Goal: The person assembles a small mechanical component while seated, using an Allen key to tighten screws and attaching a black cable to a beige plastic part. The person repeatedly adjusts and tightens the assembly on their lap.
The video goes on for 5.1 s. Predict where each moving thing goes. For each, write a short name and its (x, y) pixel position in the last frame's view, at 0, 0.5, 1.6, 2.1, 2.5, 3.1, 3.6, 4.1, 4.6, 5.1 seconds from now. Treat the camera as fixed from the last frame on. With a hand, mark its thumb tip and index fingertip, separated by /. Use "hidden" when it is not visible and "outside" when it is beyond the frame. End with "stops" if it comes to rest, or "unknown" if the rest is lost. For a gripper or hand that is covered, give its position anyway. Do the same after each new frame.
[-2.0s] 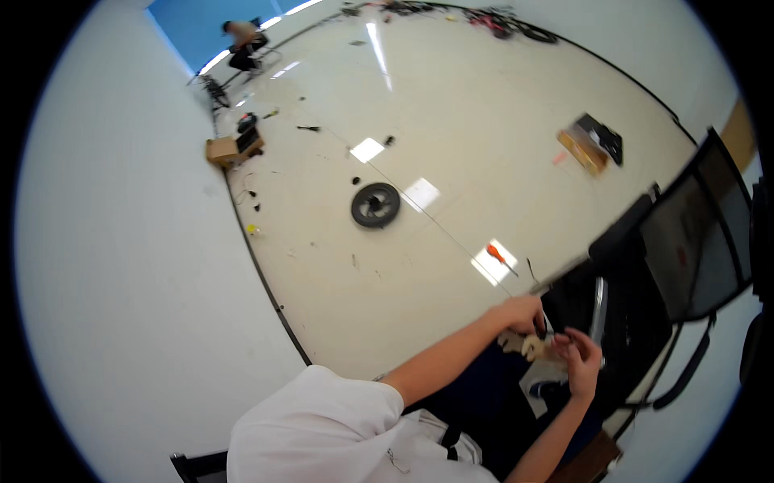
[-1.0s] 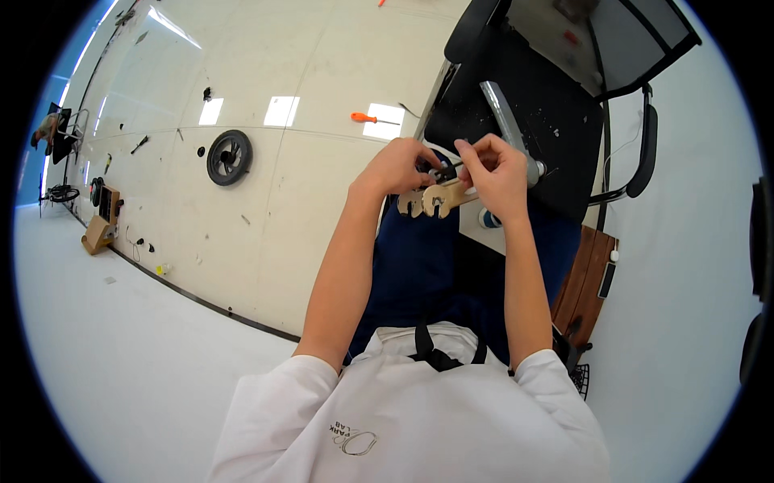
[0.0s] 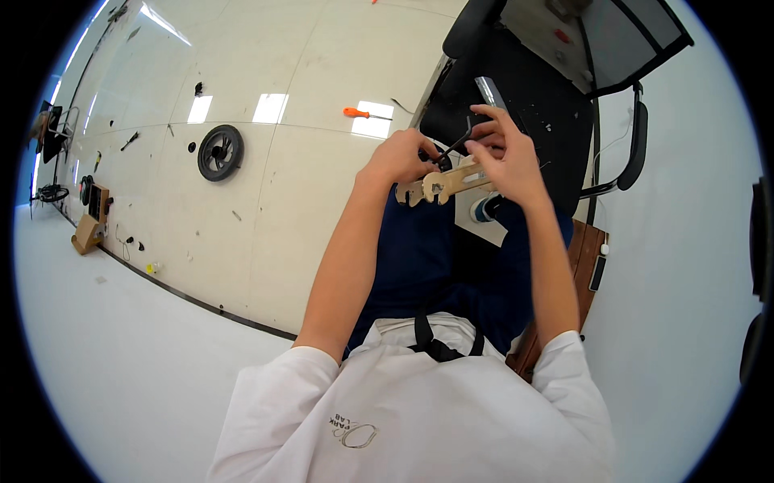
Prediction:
black Allen key: (460, 141) (456, 145) (459, 156) (466, 153) (455, 160) (464, 152) (463, 155) (459, 162) (462, 159) (460, 153)
right hand: (471, 142)/(471, 127) (477, 137)/(467, 124) (476, 156)/(474, 158) (490, 141)/(474, 141) (472, 160)/(463, 156) (486, 137)/(472, 139) (483, 162)/(473, 149) (467, 145)/(464, 155) (484, 153)/(479, 145) (475, 144)/(464, 140)

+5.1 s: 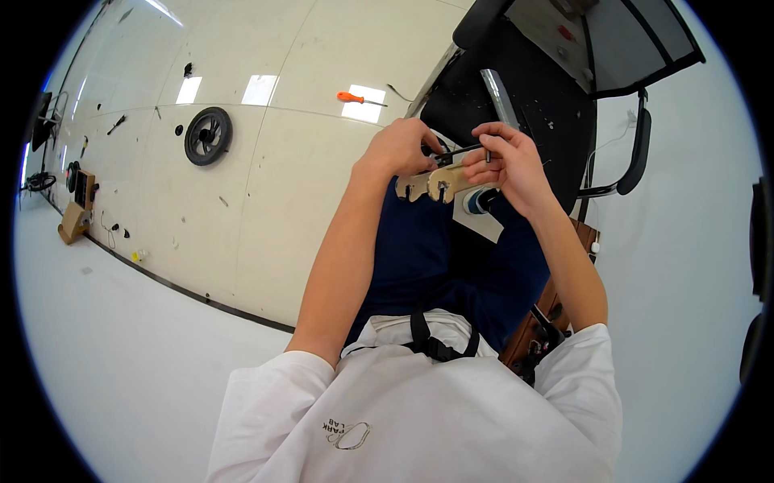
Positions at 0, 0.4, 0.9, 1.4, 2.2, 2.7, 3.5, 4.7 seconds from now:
beige bicycle fork with silver tube and black brake caliper: (463, 178) (479, 174) (467, 175) (470, 175) (477, 173) (464, 176) (458, 179) (470, 177)
right hand: (483, 141)/(471, 135) (490, 159)/(481, 143) (494, 139)/(481, 139) (485, 156)/(480, 140) (481, 153)/(474, 141) (489, 144)/(473, 139) (479, 175)/(464, 159) (481, 164)/(471, 135)

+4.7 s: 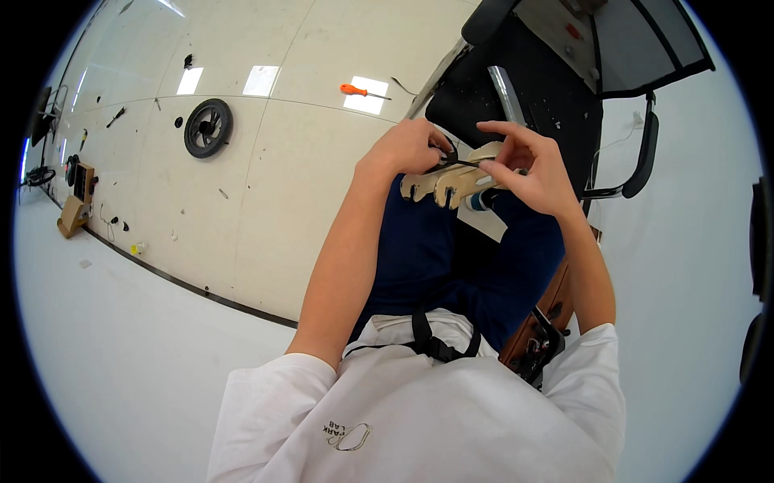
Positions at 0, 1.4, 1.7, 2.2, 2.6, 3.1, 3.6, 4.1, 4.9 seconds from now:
right hand: (489, 165)/(480, 134) (492, 167)/(489, 155) (496, 134)/(484, 132) (493, 159)/(492, 147) (482, 155)/(474, 147) (491, 163)/(475, 152) (482, 176)/(474, 176) (503, 137)/(492, 140) (488, 164)/(487, 151)

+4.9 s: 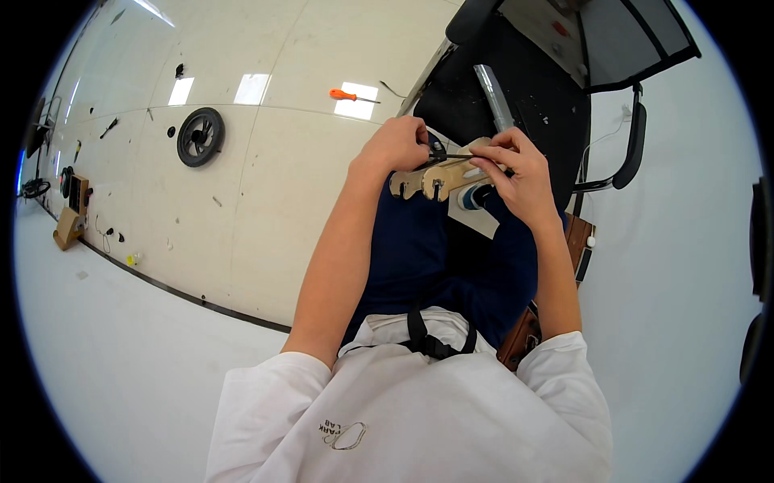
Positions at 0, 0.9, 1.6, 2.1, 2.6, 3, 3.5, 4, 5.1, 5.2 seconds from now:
beige bicycle fork with silver tube and black brake caliper: (466, 173) (454, 172) (452, 170) (433, 170) (448, 169) (445, 172) (438, 171) (436, 167) (460, 173) (463, 175)
black Allen key: (463, 156) (467, 152) (464, 148) (452, 141) (450, 139) (450, 138) (449, 135) hidden hidden (465, 155)
left hand: (418, 150)/(421, 146) (454, 152)/(460, 143) (448, 154)/(448, 143) (437, 144)/(435, 137) (445, 151)/(444, 144) (441, 150)/(443, 143) (443, 148)/(439, 142) (440, 146)/(439, 139) (450, 160)/(452, 153) (447, 162)/(447, 152)
right hand: (477, 159)/(475, 146) (468, 165)/(462, 145) (469, 148)/(470, 145) (452, 145)/(453, 147) (451, 134)/(467, 141) (450, 130)/(467, 145) (460, 126)/(469, 144) (463, 115)/(466, 139) (474, 165)/(478, 154) (470, 163)/(483, 161)

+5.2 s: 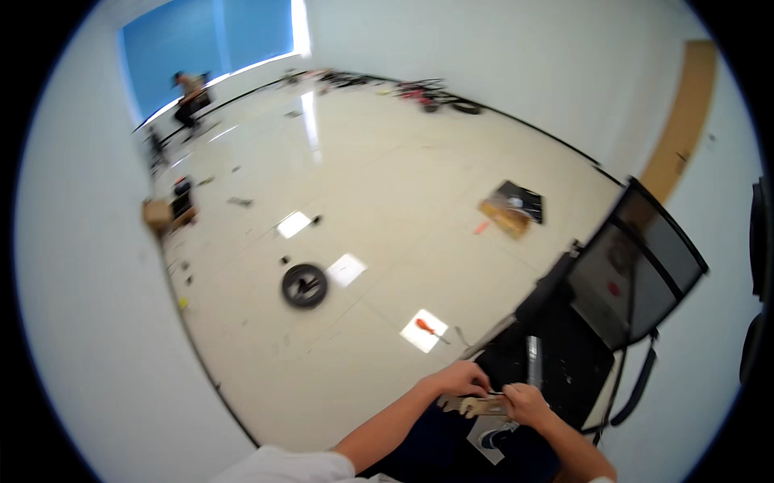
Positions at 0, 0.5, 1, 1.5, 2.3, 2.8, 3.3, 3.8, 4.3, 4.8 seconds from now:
beige bicycle fork with silver tube and black brake caliper: (491, 406) (479, 398) (468, 383) (533, 405) (546, 420) (536, 423) stops
black Allen key: (497, 392) (490, 382) (520, 366) (520, 428) (537, 447) (540, 451) (535, 473) (513, 472) (516, 477) outside
left hand: (483, 395)/(485, 389) (475, 377)/(467, 370) (435, 379)/(434, 371) (491, 384)/(490, 371) (509, 408)/(526, 398) (498, 416)/(511, 406) (498, 415)/(513, 406) (498, 419)/(515, 409) (500, 422)/(516, 412) (512, 457)/(535, 446)
right hand: (499, 398)/(508, 398) (499, 382)/(505, 377) (546, 366)/(542, 359) (544, 434)/(540, 429) (567, 441)/(558, 430) (540, 449)/(541, 451) (531, 463)/(540, 462) (532, 427)/(521, 440) (533, 428)/(524, 442) (544, 455)/(536, 469)

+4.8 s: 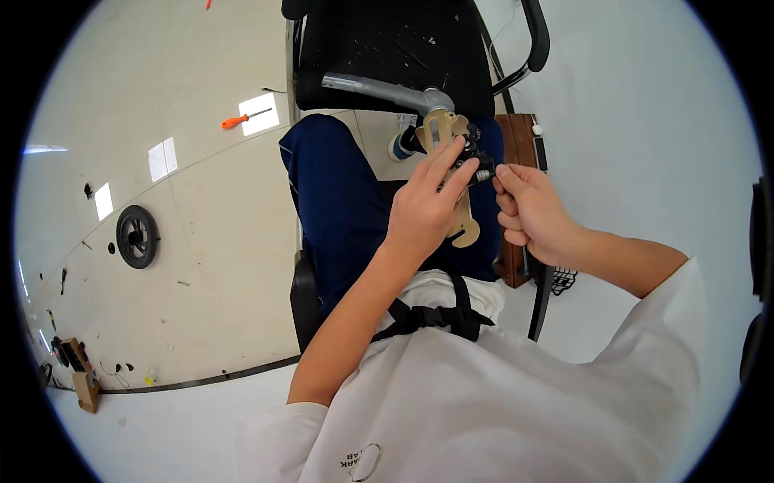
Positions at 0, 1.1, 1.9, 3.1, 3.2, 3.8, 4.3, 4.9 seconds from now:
beige bicycle fork with silver tube and black brake caliper: (443, 128) (451, 126) (453, 119) (449, 123) (449, 120) (437, 127) (435, 135) (427, 124)
black Allen key: (524, 255) (495, 178) (466, 120) (446, 105) (450, 112) (436, 91) (423, 74) (397, 80)
left hand: (454, 187)/(473, 160) (440, 180)/(455, 154) (439, 168)/(443, 149) (419, 152)/(417, 131) (418, 146)/(415, 125) (425, 153)/(422, 123) (422, 136)/(411, 115) (371, 125)/(364, 103)
right hand: (496, 166)/(502, 191) (484, 206)/(485, 215) (463, 99)/(453, 98) (451, 101)/(449, 103) (458, 111)/(458, 111) (451, 177)/(439, 163) (390, 38)/(384, 48) (408, 90)/(400, 47)

